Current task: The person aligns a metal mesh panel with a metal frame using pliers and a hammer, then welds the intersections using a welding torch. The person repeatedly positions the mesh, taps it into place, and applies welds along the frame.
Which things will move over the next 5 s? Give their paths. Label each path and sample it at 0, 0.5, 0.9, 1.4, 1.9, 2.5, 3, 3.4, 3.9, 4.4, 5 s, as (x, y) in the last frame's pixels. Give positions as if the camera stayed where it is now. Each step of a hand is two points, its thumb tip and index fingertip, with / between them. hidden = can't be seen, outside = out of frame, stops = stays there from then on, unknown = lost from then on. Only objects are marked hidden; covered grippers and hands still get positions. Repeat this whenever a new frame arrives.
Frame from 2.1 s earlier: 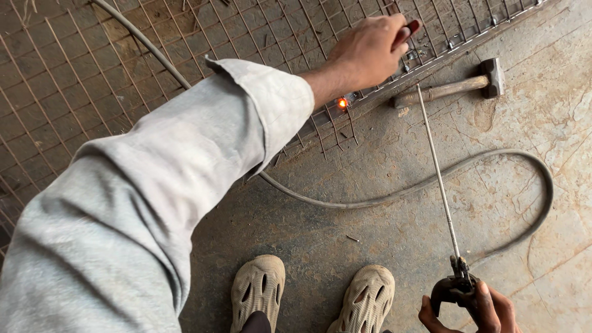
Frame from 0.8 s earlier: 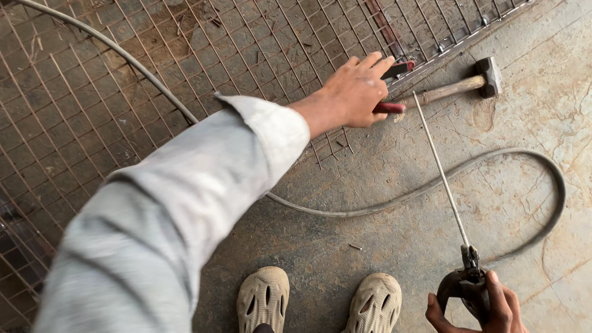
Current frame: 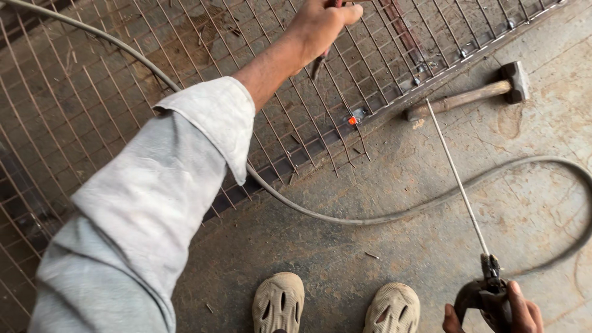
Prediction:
red-handled pliers: (329, 37) (353, 42) (345, 50) (354, 19) (339, 17) (355, 41) (372, 24) (354, 9) (316, 51) (301, 89) (301, 92)
black welding electrode holder with rod: (490, 293) (483, 286) (477, 283) (490, 295) (478, 267) (495, 262) (495, 264) (482, 264) (483, 270) (483, 276) (470, 269)
left hand: (357, 12)/(340, 26) (367, 41)/(388, 27) (376, 28)/(369, 38) (384, 8)/(361, 26) (366, 1)/(351, 18) (405, 13)/(397, 18) (405, 11)/(391, 23) (381, 3)/(366, 16) (327, 41)/(330, 39) (307, 101)/(294, 112) (311, 107)/(287, 104)
right hand: (454, 300)/(517, 284) (453, 293)/(511, 275) (450, 292)/(509, 269) (449, 288)/(512, 268) (448, 276)/(512, 255) (455, 279)/(521, 251) (456, 282)/(524, 255) (446, 282)/(508, 253) (446, 288)/(508, 260) (445, 292)/(512, 263) (433, 286)/(499, 254)

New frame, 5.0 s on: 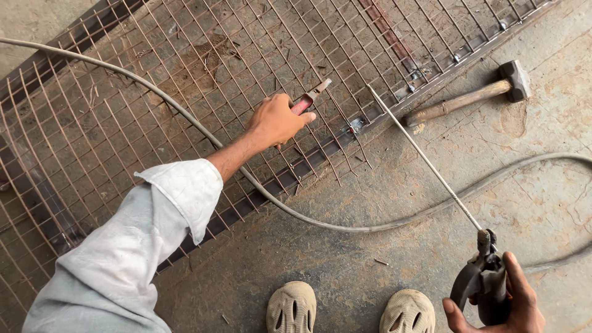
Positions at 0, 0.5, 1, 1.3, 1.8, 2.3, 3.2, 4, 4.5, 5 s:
black welding electrode holder with rod: (484, 272) (458, 257) (457, 248) (467, 250) (584, 180) (557, 163) (582, 161) (559, 162) (555, 159) (557, 156)
right hand: (447, 291)/(513, 255) (431, 282)/(480, 236) (430, 275)/(475, 225) (439, 278)/(485, 225) (540, 253)/outside (529, 233)/(572, 143) (543, 230)/(587, 148) (533, 233)/(588, 144) (527, 228)/(574, 139) (529, 223)/(576, 138)

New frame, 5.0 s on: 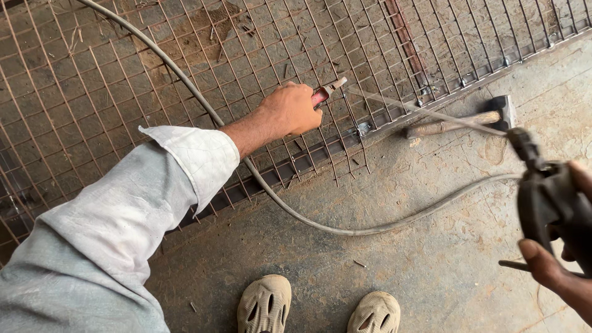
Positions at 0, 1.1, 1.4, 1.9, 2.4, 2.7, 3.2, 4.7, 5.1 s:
red-handled pliers: (319, 95) (320, 95) (317, 91) (313, 93) (311, 93) (309, 93) (307, 94) (320, 94) (321, 94)
black welding electrode holder with rod: (548, 190) (550, 169) (540, 173) (558, 165) (541, 172) (542, 173) (565, 180) (532, 199) (523, 198)
left hand: (317, 113)/(302, 105) (317, 113)/(301, 104) (314, 108)/(298, 104) (308, 110)/(294, 103) (305, 110)/(292, 105) (304, 111)/(292, 104) (302, 112)/(289, 107) (317, 110)/(304, 104) (316, 111)/(304, 105)
right hand: (513, 245)/(565, 176) (520, 226)/(564, 147) (514, 228)/(561, 157) (518, 221)/(560, 150) (522, 229)/(556, 167) (522, 232)/(560, 166) (531, 240)/(568, 166) (499, 244)/(550, 181) (493, 245)/(545, 185)

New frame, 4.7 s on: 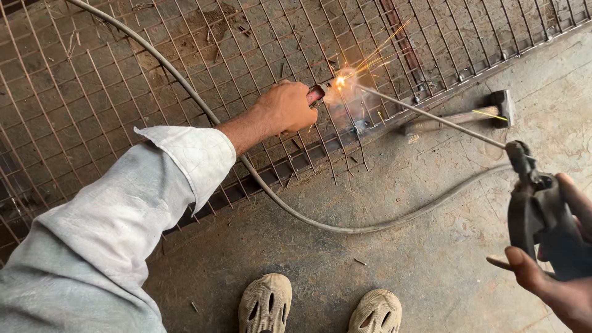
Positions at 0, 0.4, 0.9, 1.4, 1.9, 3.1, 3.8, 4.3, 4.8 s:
black welding electrode holder with rod: (536, 202) (527, 201) (534, 202) (533, 199) (535, 206) (521, 204) (530, 204) (512, 205) (506, 207)
right hand: (502, 250)/(555, 183) (495, 250)/(550, 186) (504, 251)/(559, 188) (510, 243)/(561, 186) (499, 252)/(559, 192) (492, 252)/(537, 193) (496, 250)/(547, 190) (483, 248)/(534, 190) (476, 249)/(529, 190)

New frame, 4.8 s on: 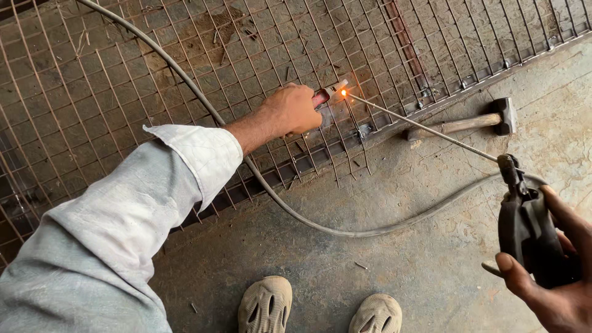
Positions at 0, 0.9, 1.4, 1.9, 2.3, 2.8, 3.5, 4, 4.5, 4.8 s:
red-handled pliers: (320, 97) (313, 104) (307, 109) (303, 112) (302, 113) (311, 99) (301, 102) (287, 71) (283, 54) (283, 57)
black welding electrode holder with rod: (524, 213) (504, 216) (493, 216) (486, 215) (491, 219) (502, 219) (500, 219) (505, 219) (513, 223) (516, 223)
left hand: (312, 115)/(303, 112) (311, 122)/(295, 120) (301, 126)/(290, 124) (293, 130)/(287, 126) (298, 123)/(292, 128) (300, 107)/(287, 108) (313, 107)/(306, 115) (301, 77)/(295, 82) (297, 71)/(291, 64) (295, 71)/(290, 67)
right hand: (494, 257)/(548, 196) (476, 257)/(527, 200) (465, 256)/(517, 203) (455, 254)/(508, 204) (457, 256)/(509, 207) (473, 251)/(520, 210) (470, 254)/(516, 208) (477, 257)/(515, 218) (481, 263)/(504, 242) (484, 263)/(504, 246)

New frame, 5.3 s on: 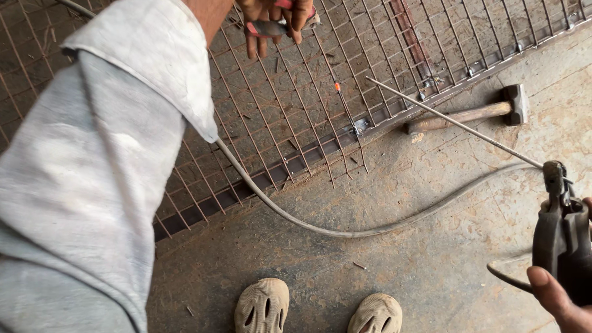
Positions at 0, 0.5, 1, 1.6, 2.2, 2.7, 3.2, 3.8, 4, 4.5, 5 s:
red-handled pliers: (283, 19) (276, 24) (284, 27) (290, 28) (298, 26) (287, 32) (281, 18) (285, 40) (287, 46) (284, 34) (285, 29)
black welding electrode holder with rod: (561, 222) (561, 225) (565, 229) (568, 216) (566, 211) (566, 213) (560, 197) (545, 182) (544, 181) (547, 157) (542, 167)
left hand: (298, 45)/(287, 41) (303, 45)/(288, 47) (298, 43)/(281, 52) (293, 48)/(274, 54) (304, 26)/(286, 39) (284, 59)/(265, 61) (282, 50)/(252, 30) (288, 68)/(258, 43) (286, 67)/(260, 45) (279, 57)/(269, 37) (283, 52)/(263, 38)
right hand: (523, 270)/(553, 231) (520, 269)/(553, 235) (526, 278)/(547, 267) (529, 263)/(568, 222) (531, 261)/(590, 199) (524, 272)/(556, 233) (523, 253)/(579, 201) (507, 235)/(582, 157) (515, 225)/(583, 148) (523, 202)/(575, 129) (514, 210)/(567, 142)

